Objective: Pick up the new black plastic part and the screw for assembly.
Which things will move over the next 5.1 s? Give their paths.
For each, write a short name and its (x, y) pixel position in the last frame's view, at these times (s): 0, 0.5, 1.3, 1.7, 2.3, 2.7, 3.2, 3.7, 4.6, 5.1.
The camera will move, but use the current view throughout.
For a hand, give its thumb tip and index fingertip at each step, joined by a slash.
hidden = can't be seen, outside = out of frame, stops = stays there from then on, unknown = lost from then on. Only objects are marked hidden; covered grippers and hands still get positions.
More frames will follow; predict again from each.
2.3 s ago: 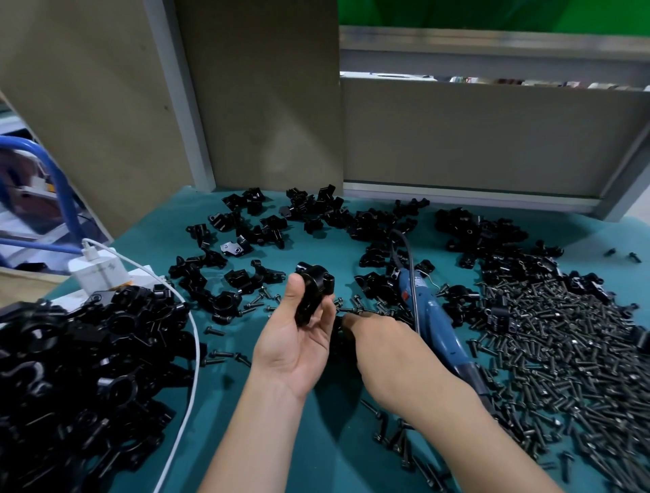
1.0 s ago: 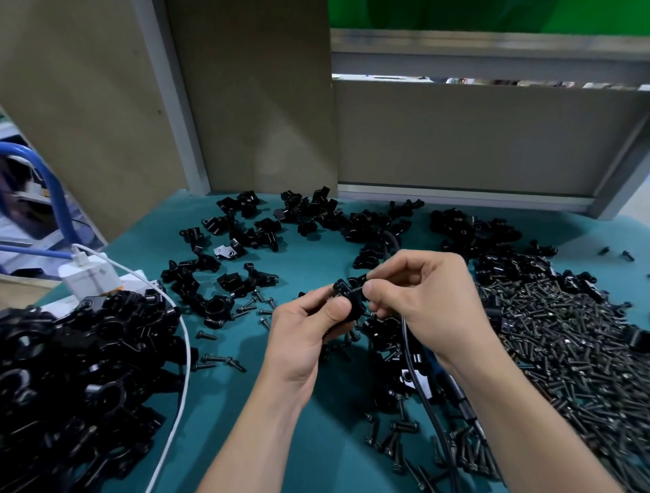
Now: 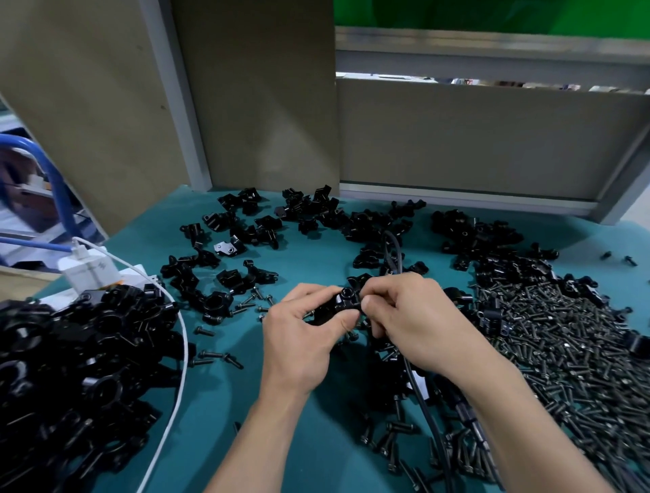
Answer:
black plastic ring clamp: (338, 304) (338, 305) (337, 305) (304, 290) (315, 297) (319, 295) (327, 298) (324, 301) (337, 300) (341, 306)
dark metal screw: (357, 298) (354, 295) (354, 297) (298, 275) (308, 275) (312, 281) (320, 281) (322, 286) (333, 286) (338, 292)
dark metal screw: hidden hidden hidden hidden hidden hidden (349, 294) (342, 305) (362, 311) (361, 314)
left hand: (357, 311)/(347, 287) (357, 312)/(347, 289) (355, 313)/(348, 295) (309, 282)/(305, 279) (314, 280)/(325, 289) (336, 302)/(332, 295) (343, 303)/(342, 287) (345, 323)/(347, 296) (363, 317)/(357, 292) (369, 327)/(362, 295)
right hand: (367, 298)/(366, 319) (363, 284)/(376, 316) (362, 299)/(371, 327) (379, 331)/(359, 330) (356, 351)/(347, 335) (354, 354)/(347, 349) (368, 292)/(351, 301) (334, 307)/(353, 334) (367, 296)/(369, 320) (361, 304)/(369, 327)

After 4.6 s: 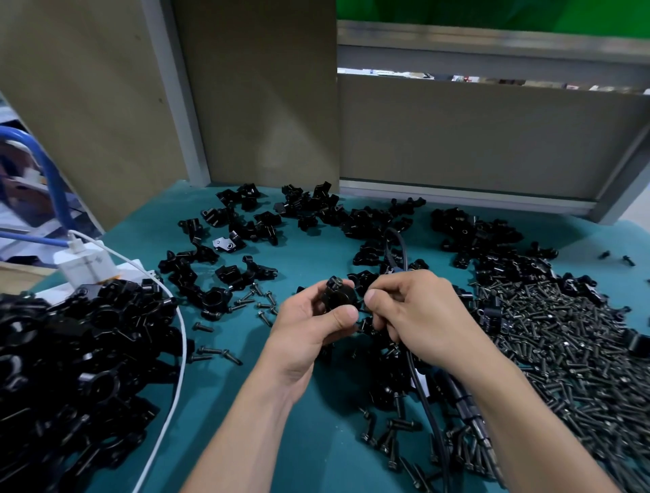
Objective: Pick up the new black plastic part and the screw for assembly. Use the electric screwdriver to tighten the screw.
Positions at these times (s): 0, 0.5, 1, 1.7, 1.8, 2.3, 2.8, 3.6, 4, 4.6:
blue electric screwdriver: (431, 323) (431, 323) (431, 323) (431, 323) (431, 323) hidden hidden hidden (433, 341) (460, 329)
black plastic ring clamp: (338, 296) (343, 302) (342, 304) (350, 313) (350, 313) (343, 304) (338, 304) (338, 303) (311, 290) (314, 294)
dark metal screw: (334, 282) (339, 288) (340, 289) (349, 300) (350, 300) (340, 291) (336, 290) (335, 288) hidden hidden
dark metal screw: (364, 308) (362, 310) (363, 316) (371, 328) (374, 327) (364, 322) (361, 323) (362, 324) (337, 309) (343, 311)
left hand: (365, 313)/(359, 288) (371, 323)/(364, 291) (370, 327)/(363, 292) (376, 338)/(374, 308) (377, 340)/(374, 311) (362, 326)/(362, 300) (363, 326)/(362, 298) (365, 323)/(360, 294) (329, 294)/(327, 292) (337, 298)/(331, 293)
right hand: (368, 292)/(370, 316) (362, 300)/(370, 324) (363, 304)/(375, 318) (369, 309)/(378, 328) (375, 320)/(379, 331) (361, 299)/(371, 321) (358, 291)/(372, 312) (363, 276)/(382, 318) (402, 315)/(432, 300) (416, 325)/(439, 317)

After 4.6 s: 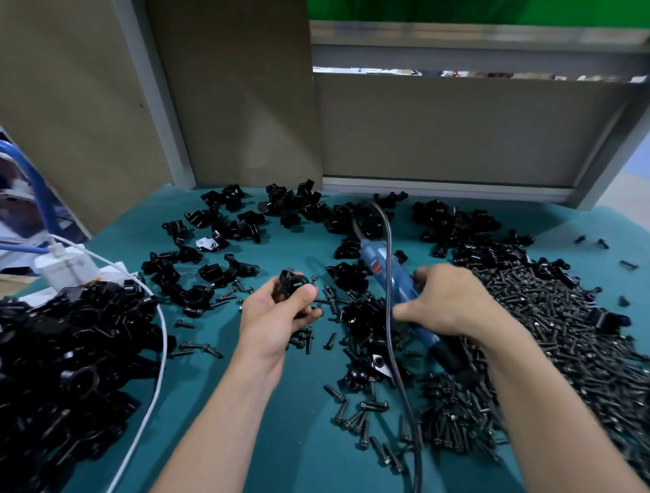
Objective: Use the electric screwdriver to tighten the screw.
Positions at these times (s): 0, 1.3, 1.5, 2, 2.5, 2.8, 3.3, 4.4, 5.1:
blue electric screwdriver: (418, 310) (471, 255) (469, 256) (469, 254) (466, 256) (466, 258) (467, 252) (462, 263) (464, 264)
black plastic ring clamp: (291, 287) (328, 310) (326, 311) (325, 311) (322, 311) (327, 315) (321, 334) (324, 332) (325, 337)
dark metal screw: hidden (331, 295) (330, 296) (326, 297) (324, 296) (331, 302) hidden (327, 320) (328, 325)
dark metal screw: (320, 302) (348, 319) (346, 320) (345, 320) (343, 322) (348, 326) (345, 333) hidden hidden
left hand: (313, 290)/(308, 285) (351, 333)/(348, 308) (348, 335)/(345, 311) (350, 332)/(343, 301) (345, 334)/(340, 303) (346, 332)/(345, 307) (340, 334)/(340, 344) (344, 351)/(343, 337) (346, 356)/(347, 339)
right hand: (390, 313)/(412, 303) (435, 238)/(454, 234) (431, 239)/(450, 237) (429, 240)/(450, 236) (425, 243)/(446, 239) (428, 243)/(447, 239) (436, 239)/(446, 226) (426, 243)/(447, 241) (420, 247)/(441, 246)

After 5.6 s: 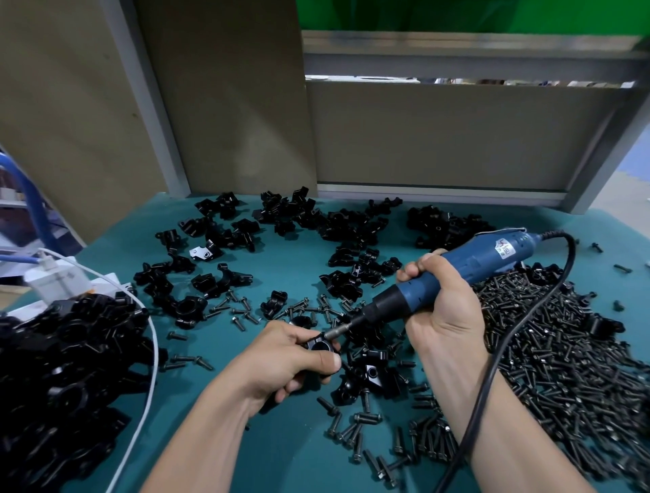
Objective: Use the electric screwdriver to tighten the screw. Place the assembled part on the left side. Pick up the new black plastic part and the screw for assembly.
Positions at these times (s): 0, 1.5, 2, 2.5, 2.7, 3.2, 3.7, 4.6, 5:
blue electric screwdriver: (452, 276) (421, 314) (405, 322) stops
black plastic ring clamp: (318, 351) (240, 274) (6, 336) (27, 338) (36, 333) (50, 336) stops
black plastic clamp half: hidden hidden hidden hidden hidden hidden hidden (257, 274) (322, 270)
left hand: (341, 367)/(339, 358) (231, 269)/(223, 272) outside outside outside (158, 325)/(144, 287) (263, 297)/(240, 261) (248, 287)/(236, 264) (304, 278)/(319, 259)
right hand: (411, 258)/(432, 256) (412, 322)/(437, 308) outside outside (12, 340)/outside (256, 324)/(280, 282) (290, 284)/(282, 256) (273, 274)/(251, 261) (317, 308)/(315, 275)

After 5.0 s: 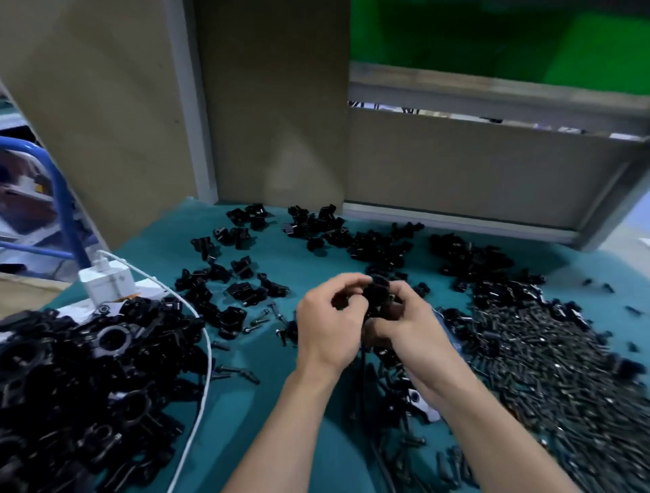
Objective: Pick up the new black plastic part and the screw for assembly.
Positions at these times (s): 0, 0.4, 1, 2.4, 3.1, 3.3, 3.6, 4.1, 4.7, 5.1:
black plastic clamp half: (374, 295) (385, 320) (379, 334) (385, 359) (373, 350) (372, 353) (385, 361) (376, 357) (380, 359) (383, 357)
black plastic clamp cap: hidden hidden hidden (455, 321) (480, 329) (470, 322) (414, 354) (402, 359) stops
left hand: (357, 301)/(374, 284) (388, 331)/(392, 324) (365, 333)/(386, 333) (378, 353)/(380, 336) (364, 346)/(364, 329) (366, 348)/(373, 331) (388, 369)/(398, 365) (384, 374)/(397, 358) (392, 379)/(400, 348) (389, 383)/(404, 366)
right hand: (366, 330)/(366, 298) (392, 338)/(384, 319) (382, 352)/(379, 332) (470, 347)/(452, 336) (488, 353)/(474, 320) (470, 317)/(469, 309) (425, 337)/(403, 336) (405, 393)/(396, 344) (394, 371)/(405, 348) (388, 380)/(397, 349)

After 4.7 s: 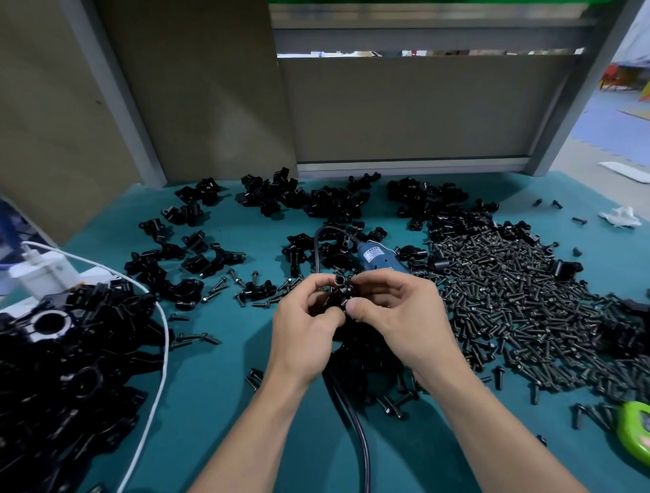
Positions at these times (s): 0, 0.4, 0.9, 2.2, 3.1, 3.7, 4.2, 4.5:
black plastic clamp half: (329, 298) (332, 296) (336, 298) (344, 289) (349, 296) (360, 310) (364, 298) (359, 294)
black plastic clamp cap: (345, 292) (344, 295) (347, 295) (356, 292) (356, 301) (368, 317) (373, 302) (367, 299)
dark metal screw: hidden hidden hidden hidden hidden (443, 289) (383, 286) (372, 296)
left hand: (342, 314)/(348, 285) (340, 318)/(354, 300) (335, 319)/(347, 303) (352, 296)/(352, 274) (358, 299)/(350, 280) (371, 309)/(369, 297) (367, 312)/(362, 300) (368, 307)/(360, 286)
right hand: (343, 306)/(350, 282) (339, 315)/(342, 285) (343, 314)/(347, 294) (348, 313)/(353, 296) (452, 317)/(446, 313) (452, 285)/(442, 291) (393, 284)/(381, 280) (383, 288)/(377, 294)

